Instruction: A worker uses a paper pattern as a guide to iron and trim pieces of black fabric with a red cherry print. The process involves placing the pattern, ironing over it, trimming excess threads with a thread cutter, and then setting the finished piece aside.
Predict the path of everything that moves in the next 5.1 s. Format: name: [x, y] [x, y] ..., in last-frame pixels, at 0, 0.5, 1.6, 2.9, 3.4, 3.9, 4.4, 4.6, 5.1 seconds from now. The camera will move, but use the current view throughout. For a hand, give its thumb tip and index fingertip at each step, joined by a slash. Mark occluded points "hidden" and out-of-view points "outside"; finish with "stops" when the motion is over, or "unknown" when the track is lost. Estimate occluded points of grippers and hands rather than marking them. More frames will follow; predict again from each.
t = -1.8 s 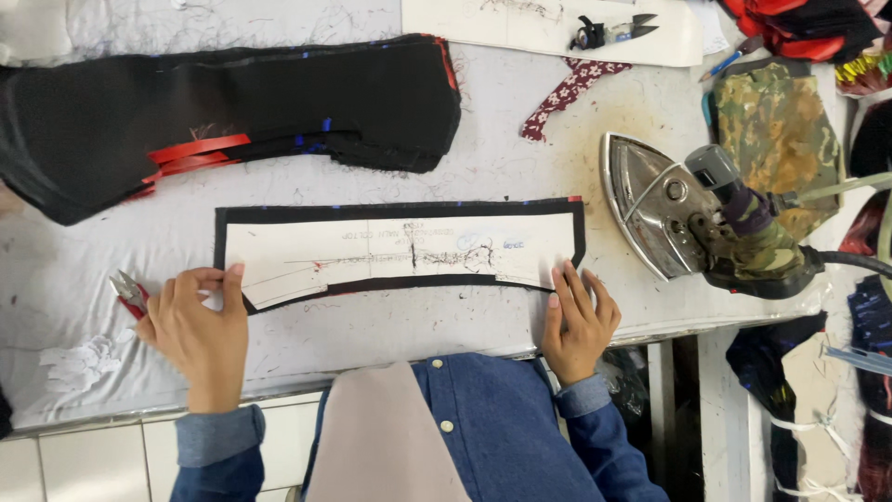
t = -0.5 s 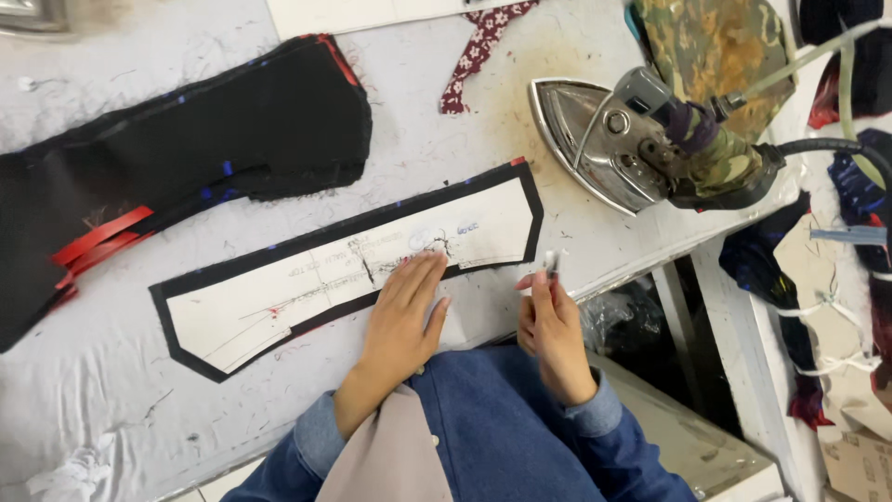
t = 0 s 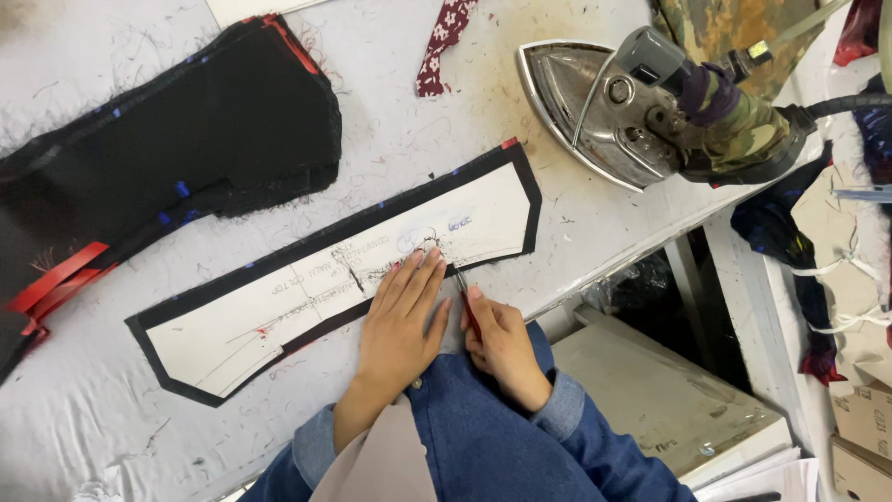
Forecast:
red thread snips: [468, 305] [471, 308] [461, 298] [327, 370] [328, 371] [326, 369] [298, 384] [204, 390] [204, 384]
left hand: [450, 306]/[446, 269] [449, 300]/[443, 267] [450, 302]/[445, 269] [259, 385]/[250, 361] [257, 385]/[248, 361] [259, 387]/[250, 363] [138, 424]/[132, 405] [55, 441]/[52, 425] [410, 327]/[403, 295]
right hand: [477, 294]/[463, 334] [474, 296]/[459, 337] [463, 289]/[456, 325] [304, 376]/[303, 420] [302, 372]/[305, 413] [301, 371]/[305, 410] [249, 430]/[270, 415] [215, 437]/[200, 398] [456, 282]/[453, 279]

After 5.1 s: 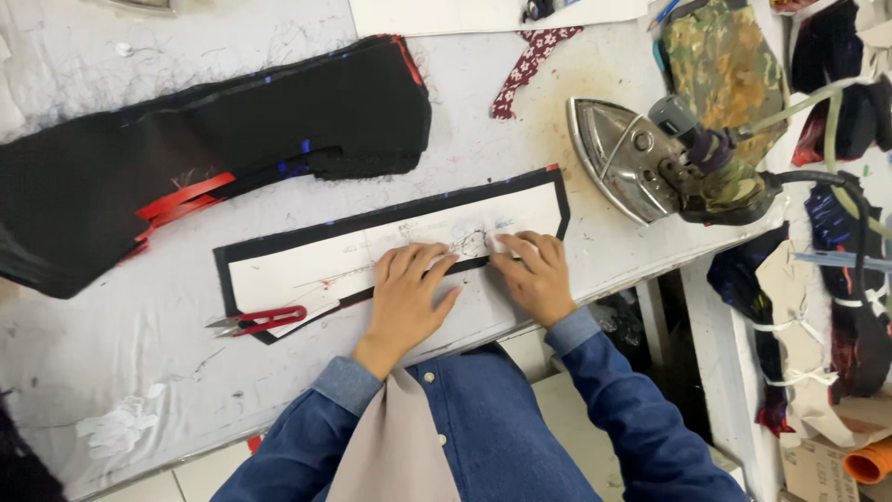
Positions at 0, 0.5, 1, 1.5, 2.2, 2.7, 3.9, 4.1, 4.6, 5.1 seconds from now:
red thread snips: [259, 321] [259, 321] [259, 321] [259, 321] [259, 321] [259, 321] [259, 321] [259, 321] [259, 321] [225, 339]
steam iron with camouflage-wrapped handle: [669, 165] [669, 165] [622, 201] [543, 272] [567, 259] [491, 275] [457, 289] [451, 283] [462, 282] [394, 291]
left hand: [457, 298]/[457, 268] [474, 266]/[460, 257] [478, 258]/[458, 256] [454, 250]/[439, 248] [416, 278]/[393, 266] [376, 261]/[375, 270] [347, 297]/[349, 307] [353, 325]/[342, 309] [337, 309]/[329, 317] [249, 309]/[252, 297]
right hand: [498, 267]/[495, 265] [608, 167]/[625, 133] [634, 232]/[615, 201] [513, 312]/[522, 272] [549, 262]/[559, 236] [456, 322]/[465, 280] [421, 333]/[436, 296] [413, 327]/[430, 288] [441, 326]/[448, 283] [356, 351]/[376, 310]

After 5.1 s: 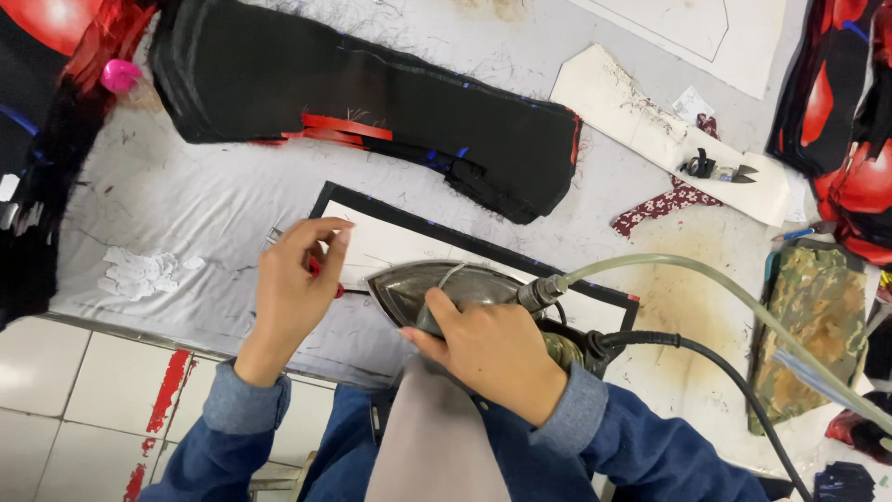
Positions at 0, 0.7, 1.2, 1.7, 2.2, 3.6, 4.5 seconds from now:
white paper collar pattern: [464, 268] [464, 268] [464, 268] [478, 273] [443, 378] stops
red thread snips: [309, 259] [240, 251] stops
steam iron with camouflage-wrapped handle: [474, 315] [600, 365] [753, 353] stops
black cherry-print fabric piece: [464, 265] [464, 265] [464, 265] [471, 276] [465, 273] [399, 108] [398, 102]
left hand: [347, 248]/[356, 240] [393, 289]/[377, 259] [298, 261]/[308, 239] [309, 277]/[330, 234] [346, 242]/[315, 221] [14, 301]/[5, 281] outside
right hand: [410, 345]/[449, 321] [584, 381]/[598, 357] [713, 307]/[715, 293] [615, 299]/[607, 308] [594, 359]/[618, 334] [194, 110]/[177, 100] outside/[30, 191]

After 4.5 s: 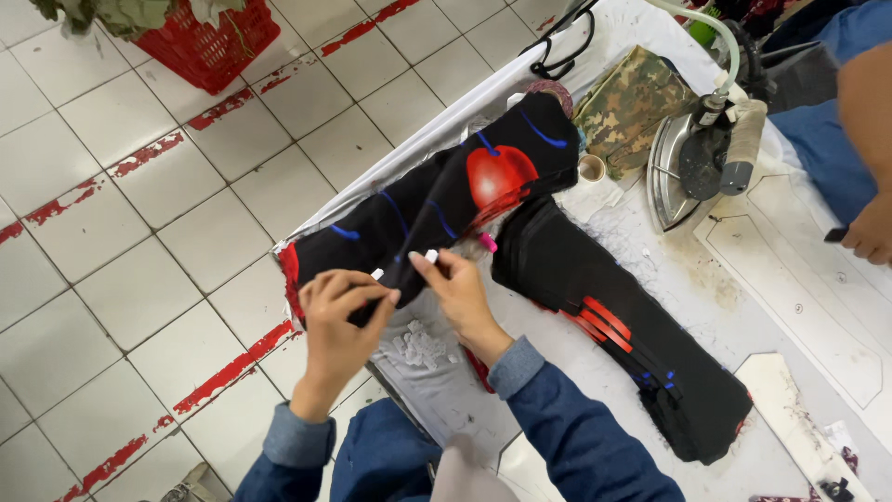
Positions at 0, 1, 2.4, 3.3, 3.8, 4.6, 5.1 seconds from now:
black cherry-print fabric piece: [439, 209] [484, 419] [529, 455] [515, 433] [497, 464] [534, 490] outside
small white sticker: [431, 257] [559, 466] outside [583, 501] [599, 435] hidden hidden
left hand: [398, 304]/[394, 304] [541, 486]/[541, 499] outside outside outside outside/[511, 499] [565, 454]/[568, 447]
right hand: [428, 265]/[426, 279] [564, 480]/[556, 464] outside outside [596, 444]/[589, 443] outside/[517, 477] outside

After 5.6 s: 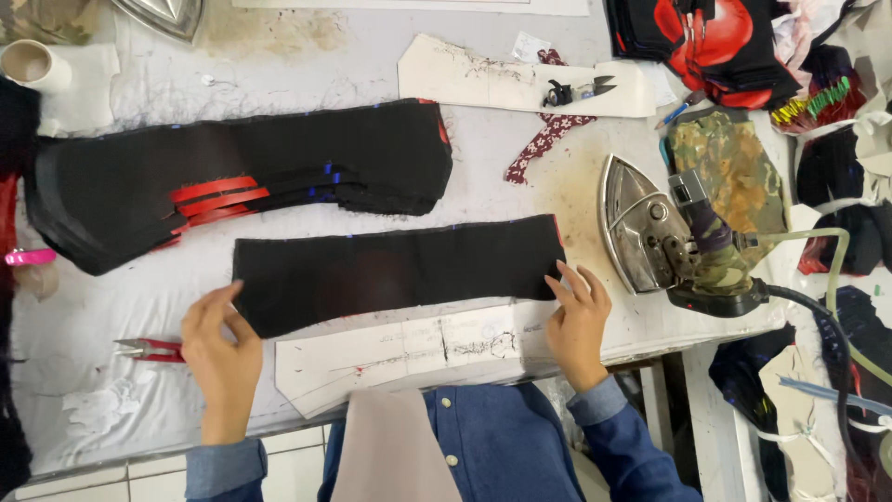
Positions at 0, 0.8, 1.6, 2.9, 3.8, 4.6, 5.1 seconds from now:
white paper collar pattern: [425, 346] [425, 346] [432, 349] [407, 265] stops
left hand: [229, 316]/[241, 293] [260, 275]/[247, 304] [266, 307]/[270, 282] [255, 274]/[249, 281] [268, 273]/[254, 280] [257, 276]/[227, 273] [260, 276]/[236, 268]
right hand: [570, 315]/[547, 287] [519, 276]/[544, 244] [544, 329]/[581, 311] [538, 258]/[553, 261] [539, 260]/[561, 252] [530, 293]/[534, 278] [533, 295]/[535, 280]

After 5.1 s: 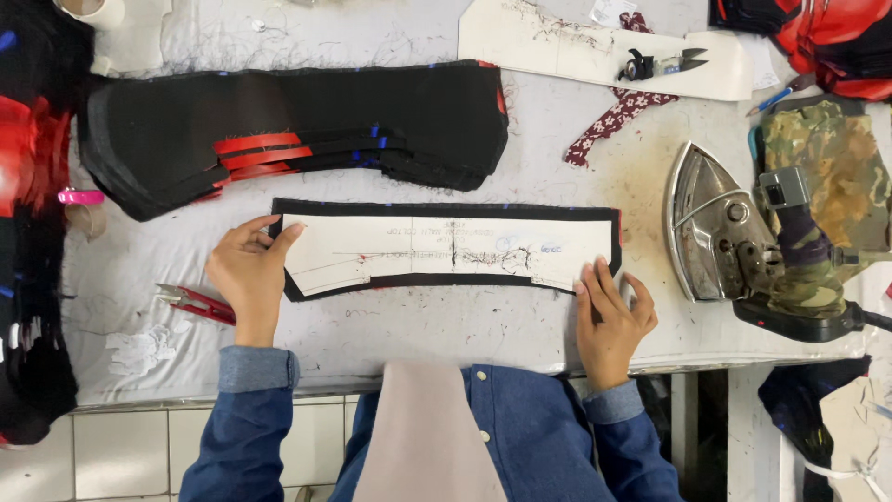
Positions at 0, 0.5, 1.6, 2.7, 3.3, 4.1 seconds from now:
red thread snips: [197, 304] [197, 304] [197, 304] [197, 304] [172, 311] [598, 327]
left hand: [300, 239]/[277, 229] [299, 238]/[267, 239] [306, 233]/[274, 241] [305, 242]/[279, 243] [172, 326]/[166, 311] [516, 303]/[527, 276]
right hand: [583, 291]/[588, 275] [587, 290]/[590, 275] [592, 291]/[596, 272] [604, 292]/[603, 274] [633, 325]/[650, 302] [615, 313]/[572, 314]

